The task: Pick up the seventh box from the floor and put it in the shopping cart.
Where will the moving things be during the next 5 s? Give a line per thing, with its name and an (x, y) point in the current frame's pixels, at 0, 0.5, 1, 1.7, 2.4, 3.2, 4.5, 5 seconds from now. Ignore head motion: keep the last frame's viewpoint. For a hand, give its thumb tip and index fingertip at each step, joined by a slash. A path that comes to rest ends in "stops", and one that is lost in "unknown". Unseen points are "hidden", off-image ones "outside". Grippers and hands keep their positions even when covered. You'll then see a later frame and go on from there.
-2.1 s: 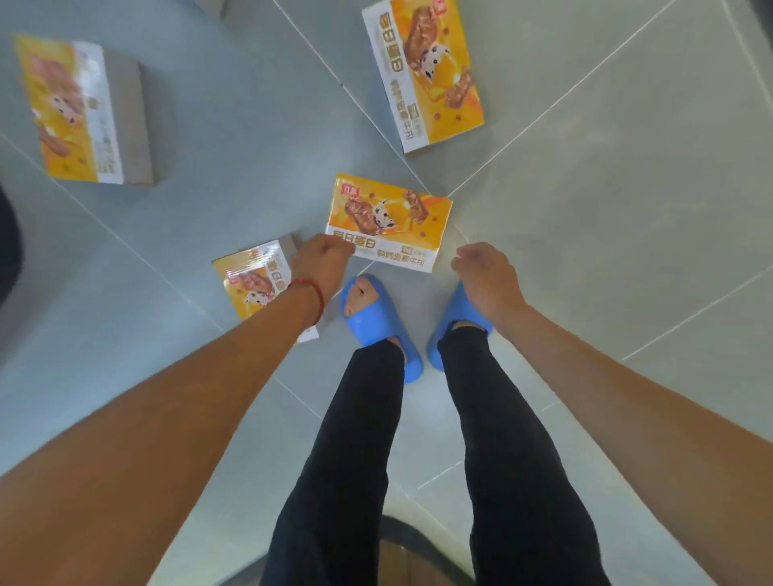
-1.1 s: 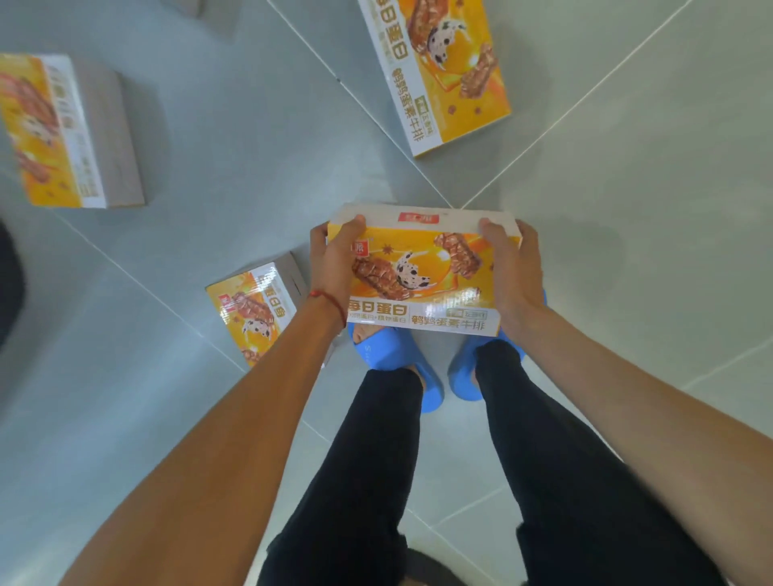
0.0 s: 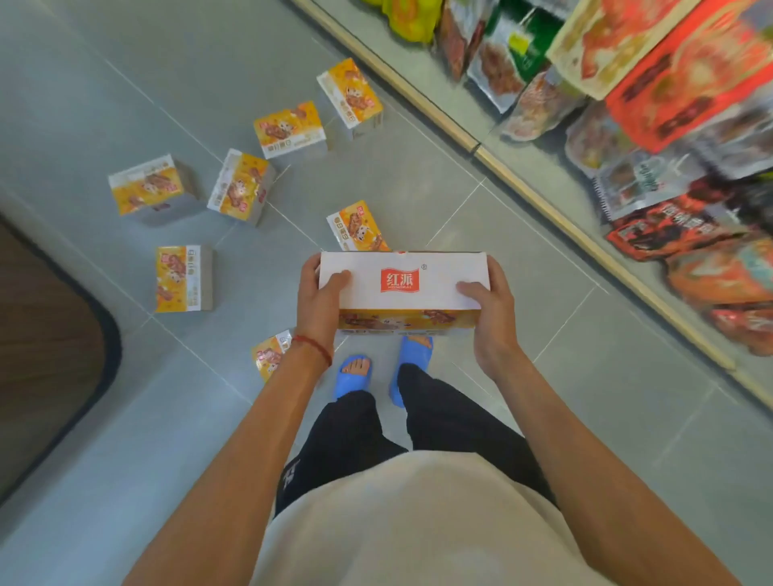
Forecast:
yellow and white snack box: (403, 288) (462, 377) outside outside outside outside outside outside
left hand: (342, 277)/(332, 259) (412, 308)/(419, 286) (654, 497)/(662, 478) outside outside outside outside outside
right hand: (458, 292)/(462, 264) (512, 399)/(533, 388) outside outside outside outside outside outside

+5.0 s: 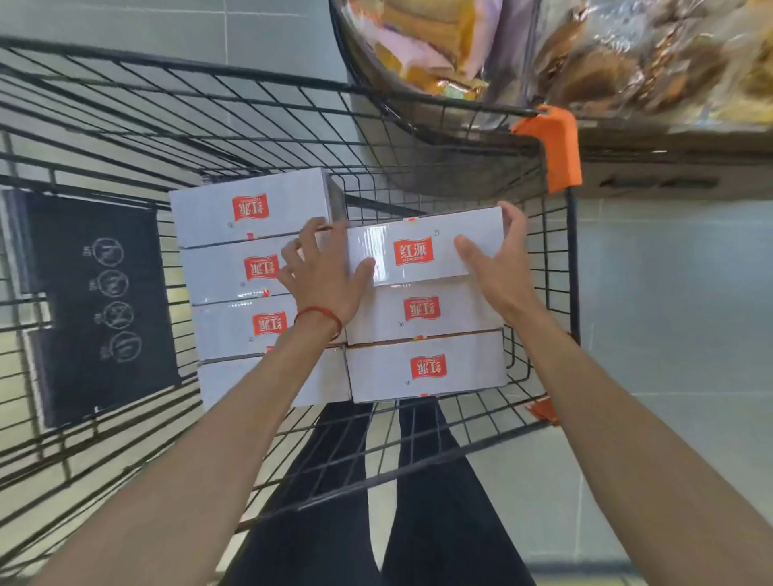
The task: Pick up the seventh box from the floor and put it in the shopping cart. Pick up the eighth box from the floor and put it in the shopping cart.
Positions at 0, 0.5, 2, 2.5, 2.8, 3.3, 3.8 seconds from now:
yellow and white snack box: (420, 249) (420, 246) outside hidden hidden hidden hidden
left hand: (367, 257)/(344, 220) (364, 261)/(340, 219) outside outside outside outside outside
right hand: (460, 239)/(499, 207) (457, 244)/(493, 221) outside outside outside outside outside

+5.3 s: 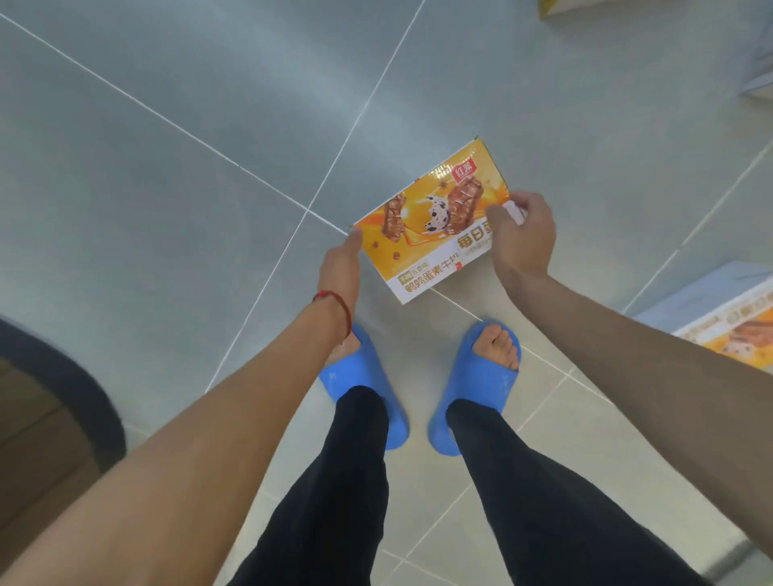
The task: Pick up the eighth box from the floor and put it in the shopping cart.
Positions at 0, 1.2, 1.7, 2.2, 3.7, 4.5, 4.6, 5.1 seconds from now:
yellow and white snack box: (435, 220) (381, 379) hidden hidden outside outside outside outside
left hand: (359, 232)/(367, 253) (134, 455)/(140, 362) unknown
right hand: (490, 208)/(503, 200) (421, 361)/(514, 346) unknown

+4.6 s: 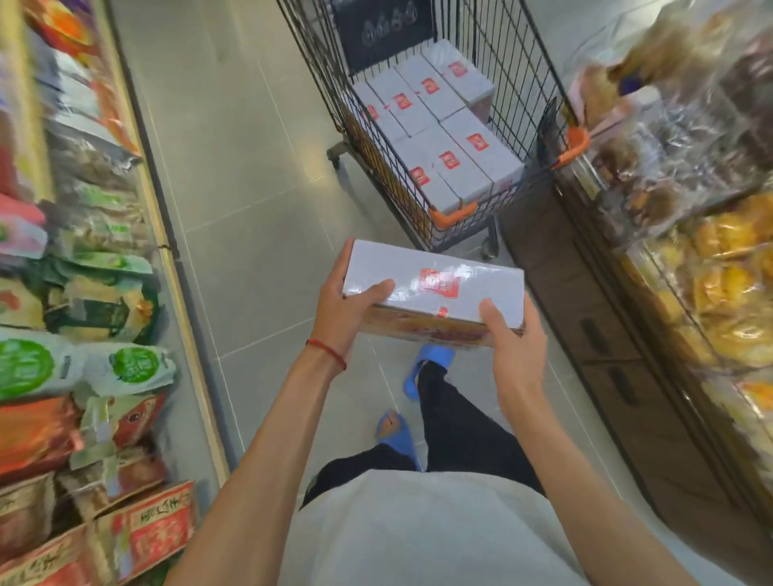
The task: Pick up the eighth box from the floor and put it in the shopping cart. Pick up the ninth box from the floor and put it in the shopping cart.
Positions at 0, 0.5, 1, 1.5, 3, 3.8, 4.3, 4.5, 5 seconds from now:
yellow and white snack box: (434, 290) (487, 119) (521, 60) (522, 77) (515, 116) stops
left hand: (395, 283)/(366, 249) (455, 101)/(422, 71) (497, 30)/(487, 5) (501, 56)/(505, 42) (494, 104)/(491, 84) (482, 111)/(502, 93) (498, 164)/(518, 168) (504, 235)/(525, 240) (599, 438)/(622, 464)
right hand: (489, 303)/(506, 283) (534, 138)/(557, 128) (542, 97)/(573, 106) (528, 106)/(561, 118) (527, 134)/(552, 141) (514, 142)/(532, 137) (497, 226)/(511, 203) (503, 286)/(518, 272) (551, 504)/(580, 512)

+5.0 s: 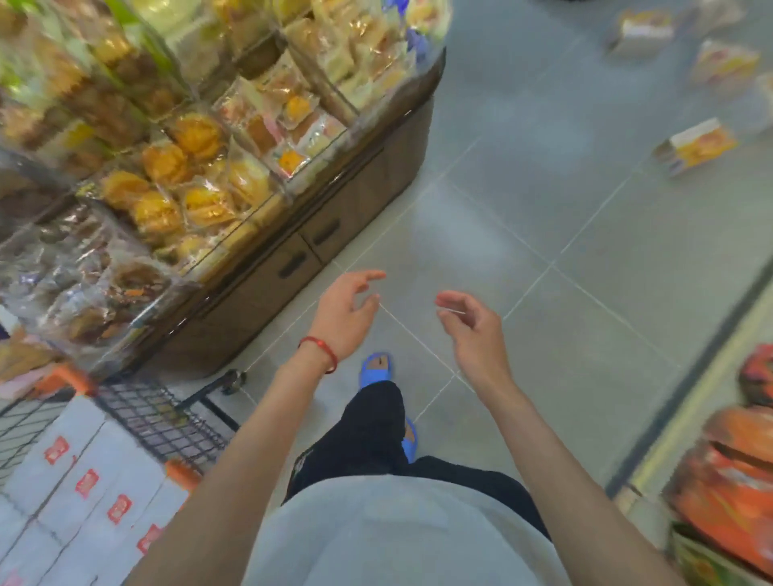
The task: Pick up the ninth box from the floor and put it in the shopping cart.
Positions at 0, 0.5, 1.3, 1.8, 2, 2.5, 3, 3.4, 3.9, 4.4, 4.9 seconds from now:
yellow and white snack box: (697, 146) (697, 146) (697, 146) (697, 146) (697, 146) (697, 146) (697, 146) (697, 146) (697, 150) (684, 150) (770, 91)
left hand: (372, 298)/(384, 275) (547, 158)/(564, 151) outside outside outside outside outside outside (743, 135)/(738, 135) (739, 140)/(730, 138) outside
right hand: (443, 315)/(437, 297) (603, 200)/(607, 181) outside outside outside outside outside outside (708, 161)/(698, 161) (707, 160)/(692, 169) outside

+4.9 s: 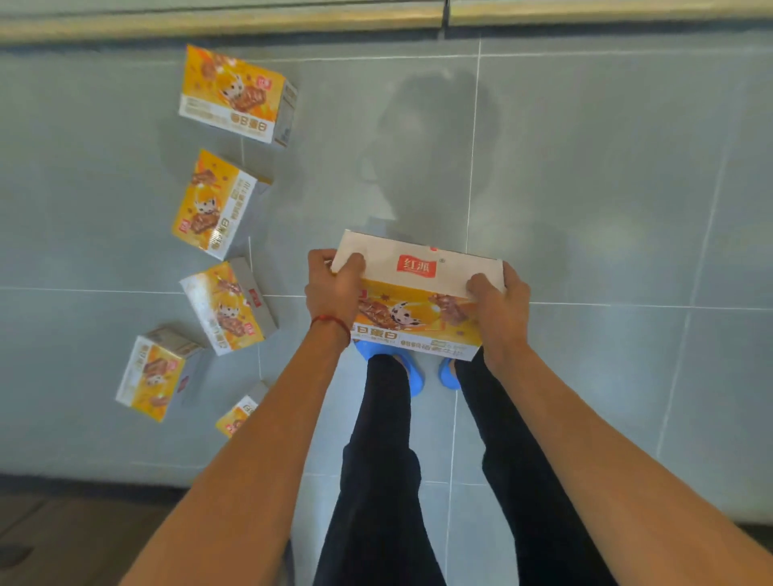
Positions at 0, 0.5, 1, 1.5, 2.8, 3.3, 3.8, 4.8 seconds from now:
yellow and white snack box: (414, 297) (488, 350) outside outside outside hidden hidden outside
left hand: (358, 258)/(346, 256) (423, 328)/(410, 268) outside unknown
right hand: (472, 281)/(474, 270) (613, 382)/(658, 357) outside unknown

